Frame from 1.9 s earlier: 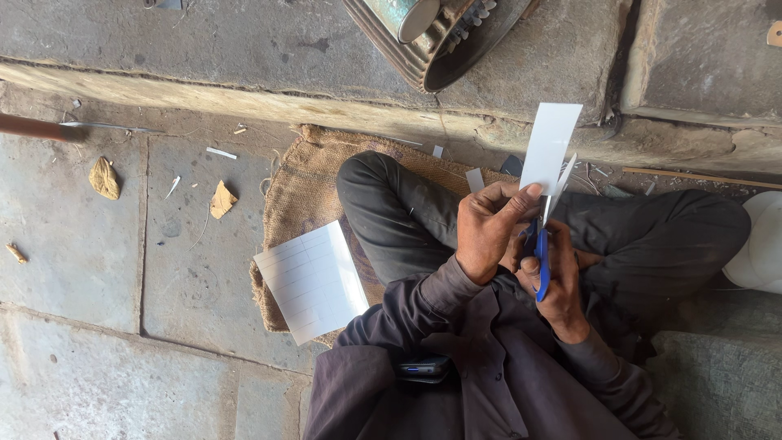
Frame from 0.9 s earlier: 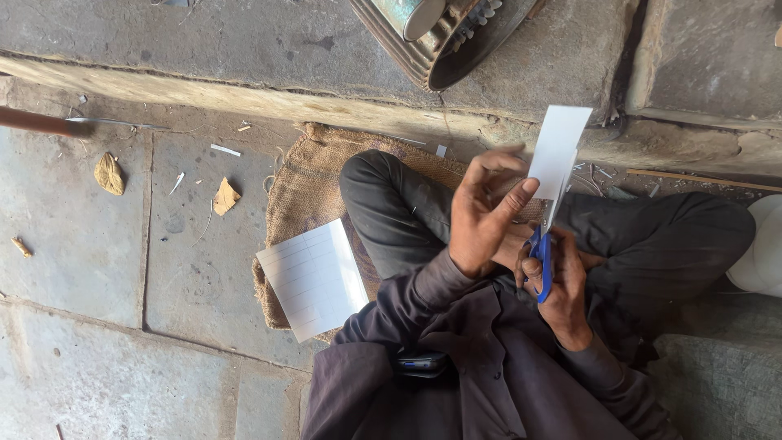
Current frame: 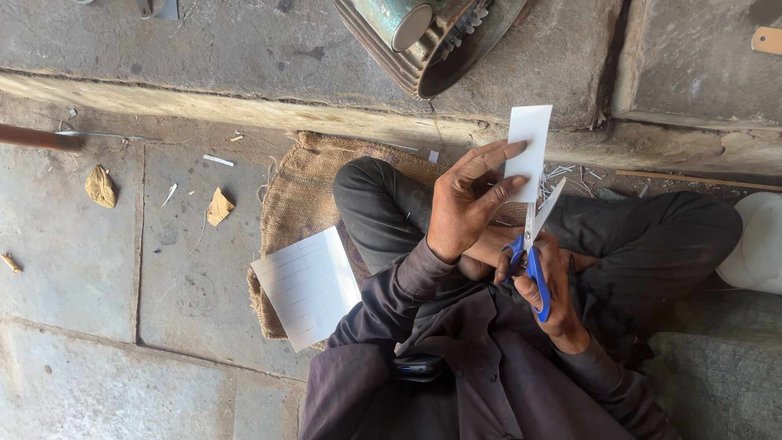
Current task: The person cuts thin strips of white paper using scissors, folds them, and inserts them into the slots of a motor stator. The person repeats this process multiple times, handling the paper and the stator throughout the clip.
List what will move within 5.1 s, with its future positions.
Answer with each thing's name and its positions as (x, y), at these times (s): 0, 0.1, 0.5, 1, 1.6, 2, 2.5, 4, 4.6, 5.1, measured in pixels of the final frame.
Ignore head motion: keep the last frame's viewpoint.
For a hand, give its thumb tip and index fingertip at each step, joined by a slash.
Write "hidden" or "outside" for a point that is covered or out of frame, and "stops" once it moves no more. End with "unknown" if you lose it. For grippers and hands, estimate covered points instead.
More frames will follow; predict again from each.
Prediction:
white paper strip: (527, 154) (524, 151) (531, 158) (532, 159) (543, 178) (546, 179) (546, 180) (528, 180) (542, 194) (531, 225)
blue-handled scissors: (530, 246) (528, 247) (532, 242) (534, 241) (548, 232) (548, 231) (546, 229) (548, 239) (558, 250) (558, 250)
left hand: (521, 185)/(522, 148) (519, 182)/(519, 145) (526, 196)/(526, 153) (528, 199)/(526, 153) (533, 217)/(538, 172) (537, 217)/(542, 172) (538, 215)/(542, 172) (510, 210)/(520, 169) (520, 220)/(504, 144) (523, 199)/(527, 183)
right hand: (521, 281)/(518, 235) (518, 281)/(515, 235) (521, 274)/(516, 228) (524, 275)/(518, 231) (530, 266)/(530, 221) (529, 262)/(533, 225) (524, 257)/(532, 227) (545, 246)/(552, 229) (584, 197)/(590, 168) (544, 197)/(546, 187)

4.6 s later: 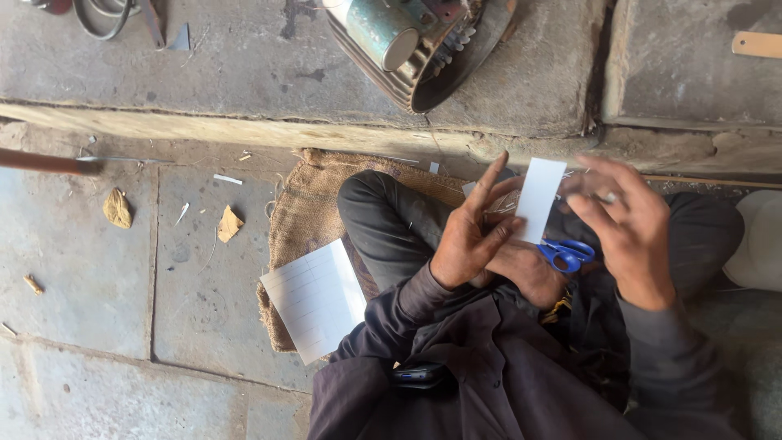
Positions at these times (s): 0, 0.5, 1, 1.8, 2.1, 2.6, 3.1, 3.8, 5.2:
white paper strip: (538, 200) (529, 231) (523, 231) (536, 239) (530, 240) (536, 244) (530, 239) (528, 244) (530, 250)
left hand: (518, 226)/(498, 154) (519, 206)/(523, 190) (523, 208)/(523, 192) (531, 219)/(531, 201) (530, 217)/(530, 200) (533, 219)/(533, 203) (531, 217)/(531, 202) (532, 217)/(534, 205) (529, 220)/(532, 211)
right hand: (579, 201)/(583, 173) (540, 203)/(541, 194) (539, 211)/(540, 196) (545, 210)/(552, 203) (543, 218)/(550, 201) (547, 214)/(554, 207) (543, 216)/(551, 203) (545, 215)/(550, 204) (553, 219)/(557, 208)

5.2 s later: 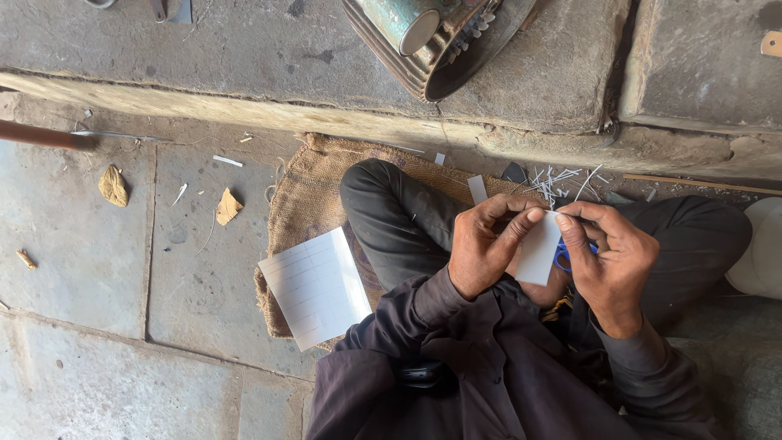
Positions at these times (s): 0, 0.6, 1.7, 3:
white paper strip: (538, 247) (538, 245) (534, 241) (564, 219)
left hand: (538, 217)/(541, 208) (539, 220)/(540, 207) (539, 220)/(541, 210) (516, 217)/(518, 189)
right hand: (562, 217)/(567, 205) (563, 218)/(568, 206) (554, 218)/(560, 207) (587, 203)/(590, 187)

